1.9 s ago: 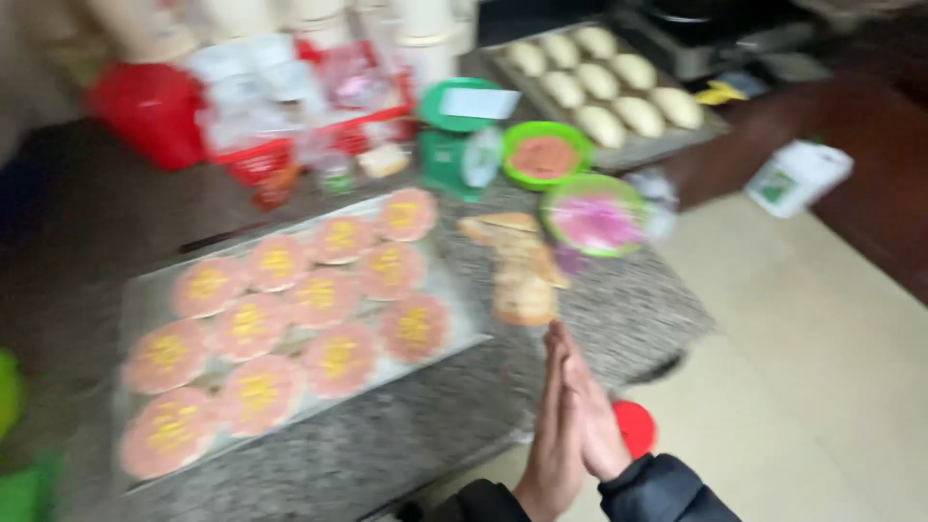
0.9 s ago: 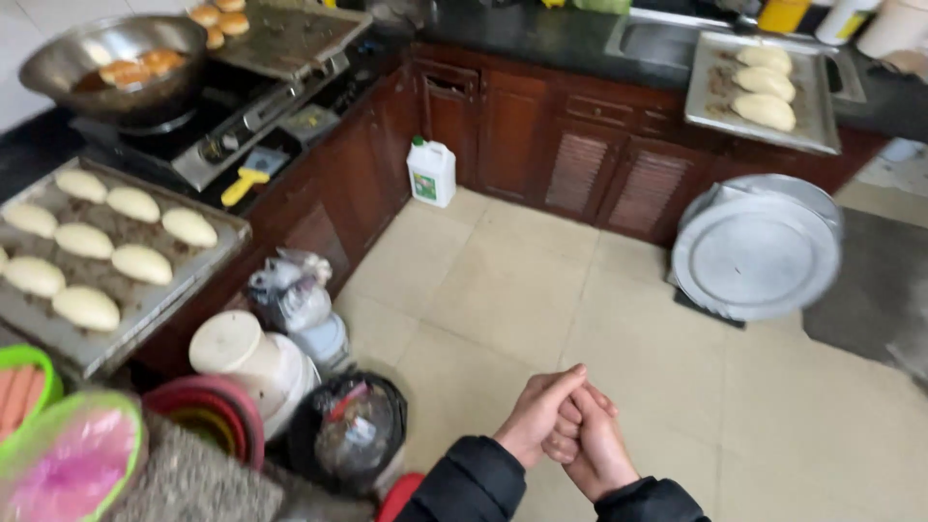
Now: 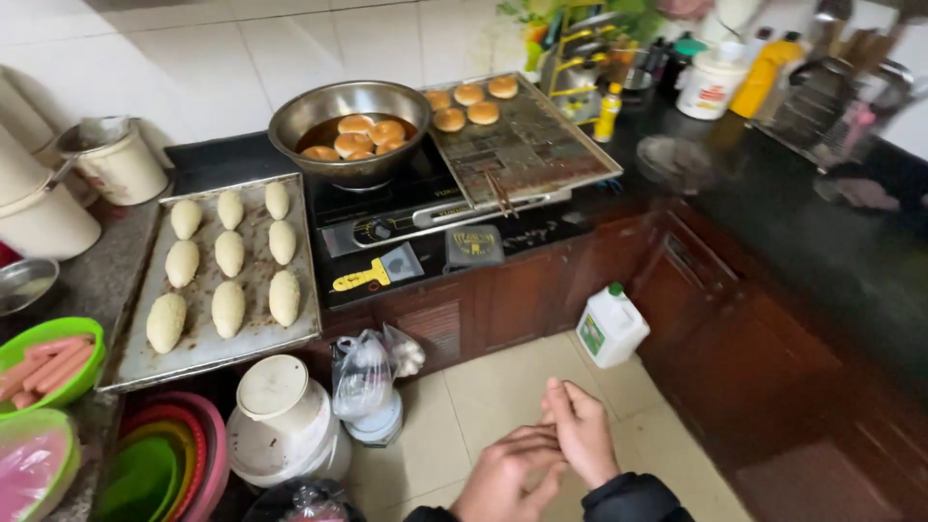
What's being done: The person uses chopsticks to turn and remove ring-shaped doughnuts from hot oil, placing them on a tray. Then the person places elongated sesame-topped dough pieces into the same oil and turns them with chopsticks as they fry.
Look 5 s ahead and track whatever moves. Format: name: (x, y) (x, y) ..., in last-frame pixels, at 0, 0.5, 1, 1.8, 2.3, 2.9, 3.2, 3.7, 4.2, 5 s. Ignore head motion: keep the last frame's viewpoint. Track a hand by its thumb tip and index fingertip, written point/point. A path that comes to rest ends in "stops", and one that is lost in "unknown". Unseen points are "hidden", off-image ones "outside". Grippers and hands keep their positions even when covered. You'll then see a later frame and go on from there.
wooden chopstick: (496, 194) (496, 194) (495, 159) (343, 80) (318, 102) (331, 96) (345, 108) (346, 100) (350, 107) (329, 104)
wooden chopstick: (503, 194) (503, 194) (499, 160) (450, 59) (424, 80) (431, 76) stops
golden ring doughnut: (387, 132) (387, 132) (387, 132) (387, 132) (387, 132) (387, 132) (392, 123) (390, 113) (386, 107) (380, 92)
left hand: (564, 463)/(571, 461) (502, 248)/(502, 216) (515, 174)/(516, 170) (350, 68)/(346, 61) (315, 83)/(317, 89) (325, 76)/(329, 81) (334, 88)/(341, 92) (333, 80)/(341, 88) (334, 86)/(342, 95) (316, 95)/(322, 94)
right hand: (556, 381)/(549, 410) (578, 235)/(571, 239) (545, 163)/(538, 169) (454, 35)/(450, 46) (420, 60)/(419, 65) (423, 57)/(424, 64) (424, 57)/(423, 66) (420, 56)/(435, 83) (422, 52)/(427, 69) (430, 63)/(428, 66)

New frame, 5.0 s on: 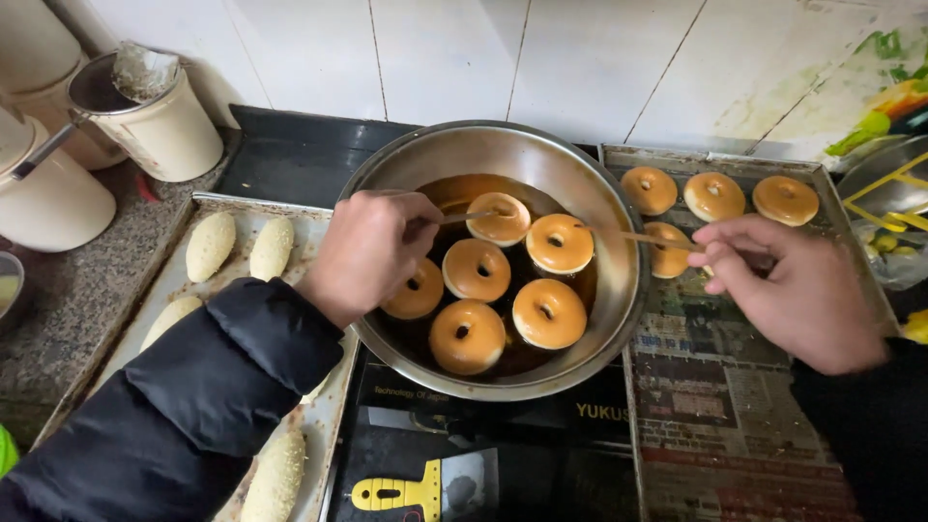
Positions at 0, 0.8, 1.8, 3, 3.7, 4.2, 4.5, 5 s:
wooden chopstick: (450, 219) (470, 189) hidden hidden (471, 186) (467, 186) (463, 191) (437, 179)
wooden chopstick: (682, 245) (615, 228) (604, 227) (604, 222) (597, 220) (597, 226) (599, 223) (601, 215)
golden ring doughnut: (497, 219) (486, 208) (486, 210) (475, 207) (472, 204) (483, 207) (486, 215) (490, 194)
golden ring doughnut: (560, 244) (545, 228) (545, 232) (551, 220) (542, 215) (545, 224) (549, 219) (529, 207)
left hand: (425, 226)/(439, 224) (440, 192)/(436, 194) (472, 177)/(451, 170) (449, 175)/(437, 165) (463, 164)/(454, 153) (452, 172)/(438, 180) (443, 186)/(436, 191) (405, 175)/(421, 176)
right hand: (707, 248)/(693, 238) (671, 229)/(658, 215) (648, 217)/(640, 225) (652, 214)/(641, 223) (639, 216)/(633, 222) (633, 220)/(630, 230) (638, 218)/(630, 230) (653, 226)/(640, 236)

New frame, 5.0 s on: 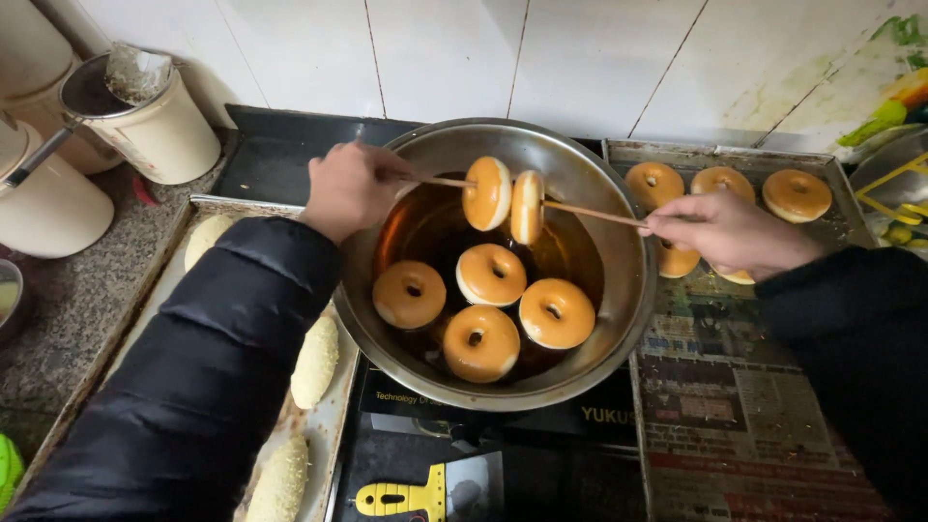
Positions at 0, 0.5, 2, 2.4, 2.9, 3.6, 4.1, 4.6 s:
wooden chopstick: (432, 180) (398, 146) (374, 167) (373, 165) (371, 164) (367, 128) (374, 124) (374, 151)
wooden chopstick: (602, 215) (612, 191) (607, 192) (604, 189) (603, 189) (603, 147) (594, 149) (570, 171)
golden ring doughnut: (487, 193) (467, 149) (442, 165) (445, 162) (440, 161) (438, 117) (446, 109) (440, 142)
golden ring doughnut: (526, 207) (534, 165) (531, 167) (529, 163) (527, 163) (540, 117) (517, 117) (502, 146)
left hand: (399, 176)/(416, 176) (345, 152)/(366, 145) (318, 176)/(341, 165) (317, 174)/(344, 166) (316, 173)/(341, 165) (305, 161)/(326, 145) (310, 161)/(337, 146) (326, 174)/(342, 159)
right hand: (655, 226)/(642, 236) (675, 218)/(654, 240) (663, 217)/(645, 231) (663, 215)/(645, 232) (659, 213)/(643, 229) (669, 198)/(653, 206) (653, 195)/(636, 211) (630, 197)/(618, 204)

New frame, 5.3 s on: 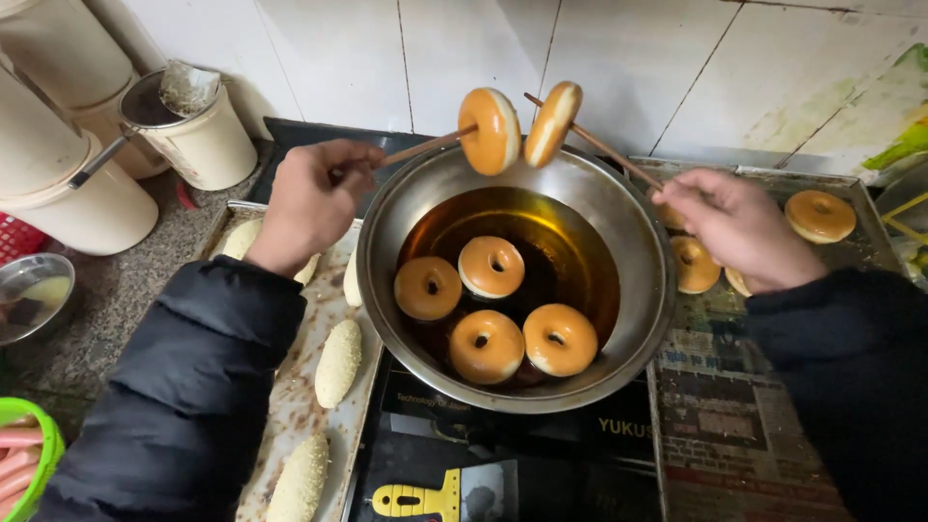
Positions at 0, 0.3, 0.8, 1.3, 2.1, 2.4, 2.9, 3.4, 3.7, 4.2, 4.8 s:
wooden chopstick: (420, 148) (445, 176) (489, 146) (525, 169) (512, 236) (522, 279) (518, 261) (604, 280) (760, 391) (718, 389) (734, 339)
wooden chopstick: (615, 155) (631, 181) (683, 184) (712, 201) (711, 206) (708, 242) (712, 226) (758, 243) (900, 328) outside outside
golden ring doughnut: (489, 132) (514, 169) (556, 134) (584, 147) (561, 188) (567, 235) (563, 207) (630, 225) (777, 343) (713, 368) (706, 335)
golden ring doughnut: (552, 123) (571, 149) (623, 150) (642, 164) (626, 177) (613, 213) (617, 198) (675, 207) (822, 285) (901, 344) (861, 307)
left hand: (367, 180)/(390, 164) (395, 191)/(417, 182) (425, 179)/(448, 163) (461, 204)/(482, 187) (459, 294)/(482, 265) (474, 324)/(494, 296) (472, 320)/(490, 284) (553, 337)/(567, 304) (702, 445)/(728, 411) (689, 456)/(702, 404) (707, 348)/(704, 349)
right hand: (667, 202)/(652, 209) (681, 220)/(666, 227) (738, 239)/(715, 248) (767, 252)/(745, 258) (780, 242)/(758, 237) (757, 267)/(737, 269) (771, 254)/(747, 255) (824, 281)/(796, 283) outside outside outside

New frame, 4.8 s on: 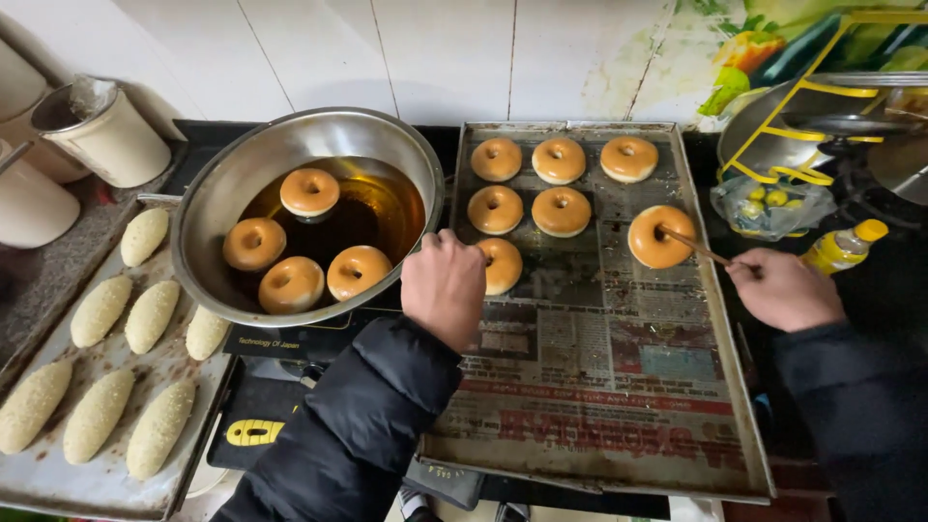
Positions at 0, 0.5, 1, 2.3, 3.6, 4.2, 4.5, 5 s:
wooden chopstick: (487, 261) (466, 242) (415, 213) (220, 245) (236, 260) (203, 233) (204, 237) (207, 247)
wooden chopstick: (702, 251) (689, 214) (687, 192) (379, 244) (388, 243) (427, 224) (433, 213) (433, 214)
golden ring doughnut: (661, 236) (650, 217) (636, 202) stops
golden ring doughnut: (291, 286) (291, 286) (291, 286) (289, 272) (312, 269) (309, 218) (307, 219) (310, 229)
golden ring doughnut: (360, 274) (360, 274) hidden (361, 273) (371, 268) (386, 231) (388, 215) (387, 217)
left hand: (461, 270)/(465, 273) (426, 269)/(430, 284) (361, 249)/(375, 240) (192, 241)/(186, 258) (190, 268)/(224, 258) (147, 261)/(167, 244) (149, 265)/(169, 244) (149, 277)/(172, 254)
right hand: (735, 268)/(731, 268) (726, 220)/(724, 229) (722, 197)/(738, 202) (407, 229)/(426, 228) (408, 227)/(424, 234) (468, 226)/(463, 230) (475, 216)/(471, 223) (476, 215)/(475, 231)

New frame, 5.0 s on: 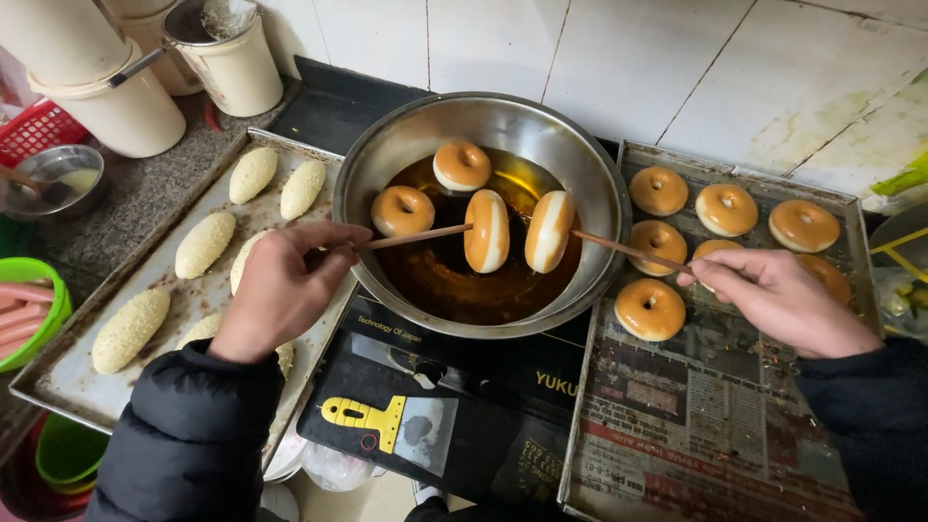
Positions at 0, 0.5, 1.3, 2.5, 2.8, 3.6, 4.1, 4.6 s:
wooden chopstick: (634, 252) (632, 256) (627, 257) (623, 258) (636, 241) (606, 243) (620, 222) (619, 226)
golden ring doughnut: (486, 231) (486, 236) (482, 237) (483, 237) (487, 218) (489, 210) (489, 196) (494, 209)
golden ring doughnut: (548, 231) (548, 235) (543, 235) (542, 236) (550, 213) (531, 220) (539, 188) (543, 194)
right hand: (698, 271)/(678, 283) (695, 277)/(673, 284) (686, 275)/(667, 289) (679, 272)/(662, 293) (699, 268)/(678, 275) (663, 268)/(647, 279) (674, 259)/(656, 268) (674, 257)/(655, 266)

